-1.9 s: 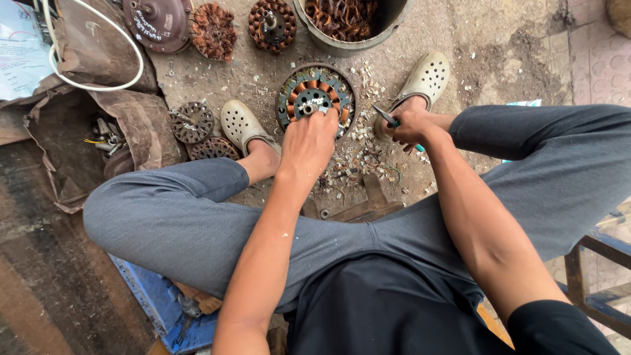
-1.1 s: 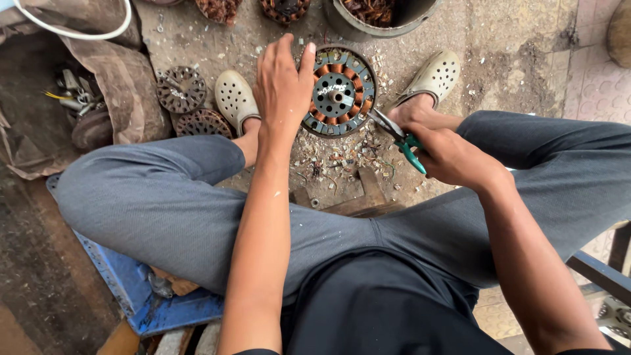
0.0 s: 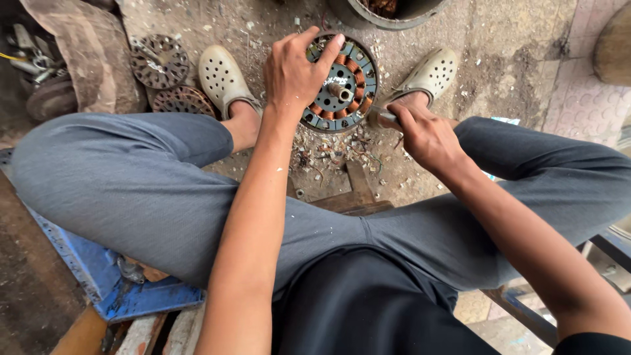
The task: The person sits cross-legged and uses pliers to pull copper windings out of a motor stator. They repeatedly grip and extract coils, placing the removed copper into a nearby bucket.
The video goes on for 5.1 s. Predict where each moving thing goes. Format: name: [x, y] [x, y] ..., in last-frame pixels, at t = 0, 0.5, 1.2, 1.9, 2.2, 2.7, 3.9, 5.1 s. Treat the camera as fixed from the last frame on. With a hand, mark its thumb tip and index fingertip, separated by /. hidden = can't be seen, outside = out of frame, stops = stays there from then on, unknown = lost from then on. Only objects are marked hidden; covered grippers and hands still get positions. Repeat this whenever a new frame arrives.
green-handled pliers: [390, 118] [383, 120] [389, 129] [394, 110] [403, 113] [394, 133] [413, 149] [368, 140]
small copper coil: [366, 105] [367, 107] [368, 107] [371, 103] [378, 102] [381, 107] [394, 115] hidden
left hand: [341, 43]/[313, 29] [342, 39]/[314, 26] [345, 41]/[318, 29] [347, 38]/[320, 25] [351, 37]/[322, 25] [363, 45]/[326, 25] [362, 43]/[327, 24] [286, 3]/outside
right hand: [407, 124]/[389, 102] [382, 119]/[377, 103] [386, 156]/[397, 134] [401, 120]/[408, 91] [403, 130]/[407, 135] [393, 146]/[374, 151] [404, 170]/[397, 170] [376, 153]/[380, 147]

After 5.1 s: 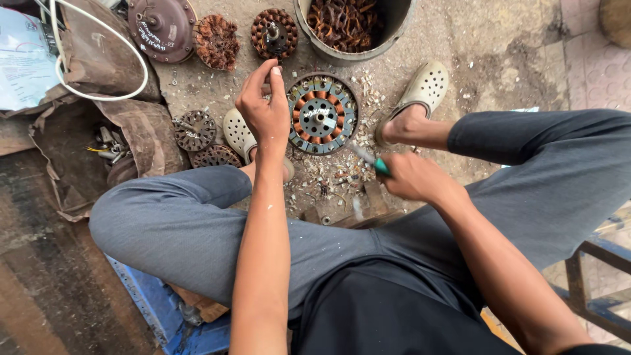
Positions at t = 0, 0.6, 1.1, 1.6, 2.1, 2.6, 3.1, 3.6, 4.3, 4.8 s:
green-handled pliers: [375, 162] [383, 145] [369, 121] [424, 100] [401, 142] [384, 175] [386, 156] [387, 160] [391, 165] [386, 165]
left hand: [275, 69]/[274, 59] [290, 71]/[287, 64] [292, 65]/[291, 56] [288, 56]/[288, 47] [296, 69]/[304, 65] [269, 66]/[288, 73] [303, 72]/[290, 65] [311, 76]/[310, 75] [319, 80]/[316, 79] [319, 80]/[316, 80]
right hand: [384, 172]/[388, 166] [390, 158]/[395, 149] [395, 142]/[405, 139] [422, 126]/[456, 116] [398, 164]/[403, 162] [399, 184]/[386, 172] [396, 171]/[386, 151] [401, 173]/[387, 149] [403, 177]/[390, 157] [411, 187]/[394, 154]

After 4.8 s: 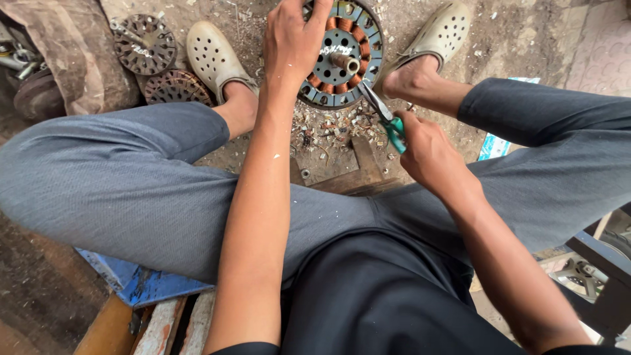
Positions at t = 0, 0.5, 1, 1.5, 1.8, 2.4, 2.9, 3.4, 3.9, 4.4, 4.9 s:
green-handled pliers: [388, 119] [383, 116] [368, 130] [369, 131] [386, 115] [377, 117] [366, 105] [370, 100] [367, 104] [372, 118] [370, 110]
small copper coil: [354, 81] [354, 81] [354, 81] [354, 81] [358, 77] [358, 78] [345, 75] [345, 70] [344, 72] [346, 82] [347, 77]
left hand: outside outside outside outside outside outside outside outside outside [324, 3]/[292, 1] outside
right hand: [411, 148]/[400, 108] [411, 143]/[400, 113] [379, 165]/[355, 136] [375, 167]/[357, 125] [391, 134]/[392, 100] [375, 123]/[361, 139] [358, 124]/[377, 126] [358, 125]/[380, 119] [366, 123]/[385, 121] [370, 148]/[375, 143] [366, 133]/[385, 102]

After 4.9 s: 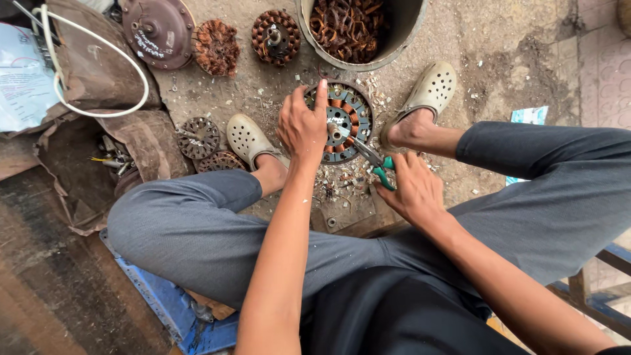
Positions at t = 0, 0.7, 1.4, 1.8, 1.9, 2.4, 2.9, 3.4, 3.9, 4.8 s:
small copper coil: [349, 141] [354, 141] [355, 139] [355, 140] [355, 140] [359, 138] [358, 144] [356, 142] [362, 143] [363, 135]
left hand: [322, 86]/[302, 88] [330, 87]/[304, 89] [335, 85]/[306, 86] stops
right hand: [378, 183]/[390, 155] [397, 180]/[402, 153] [394, 184]/[399, 162] [379, 186]/[364, 176] [379, 191]/[359, 181] [386, 172]/[398, 152] [394, 183]/[389, 188] [371, 190]/[393, 150] [402, 202]/[390, 179] [391, 186]/[396, 180]

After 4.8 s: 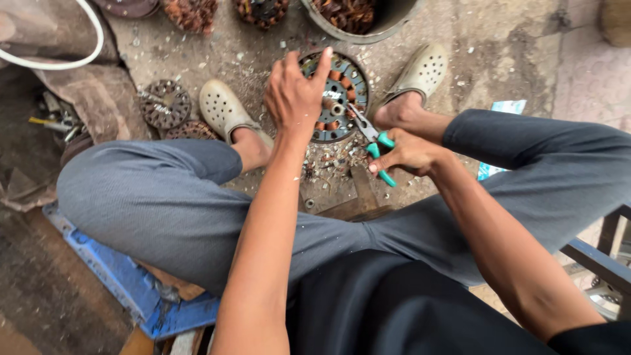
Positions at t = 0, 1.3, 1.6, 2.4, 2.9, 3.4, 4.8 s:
green-handled pliers: [374, 139] [423, 90] [384, 142] [390, 135] [378, 156] [373, 139] [368, 151]
left hand: [329, 54]/[296, 56] [331, 44]/[297, 50] [330, 46]/[298, 54] [330, 45]/[296, 49] [335, 55]/[302, 45] [338, 57]/[305, 46] [347, 54]/[315, 38]
right hand: [376, 168]/[380, 163] [422, 111]/[414, 97] [386, 156]/[370, 149] [384, 151]/[383, 154] [380, 175]/[383, 169] [390, 157]/[391, 144] [381, 161]/[387, 157]

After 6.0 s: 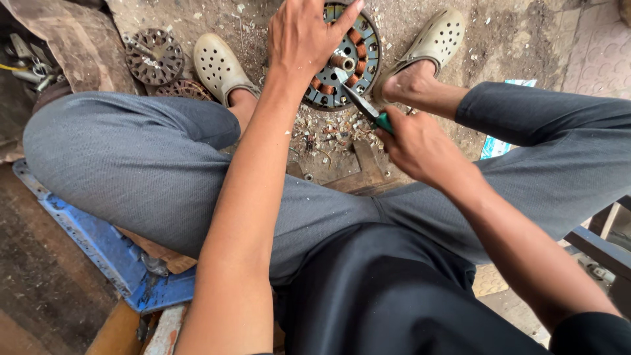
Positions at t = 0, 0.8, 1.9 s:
green-handled pliers: [375, 115] [389, 116] [375, 114]
left hand: [359, 7]/outside [365, 11]/outside [348, 17]/[316, 9]
right hand: [378, 129]/[391, 124] [393, 131]/[398, 123] [389, 128]/[389, 114]

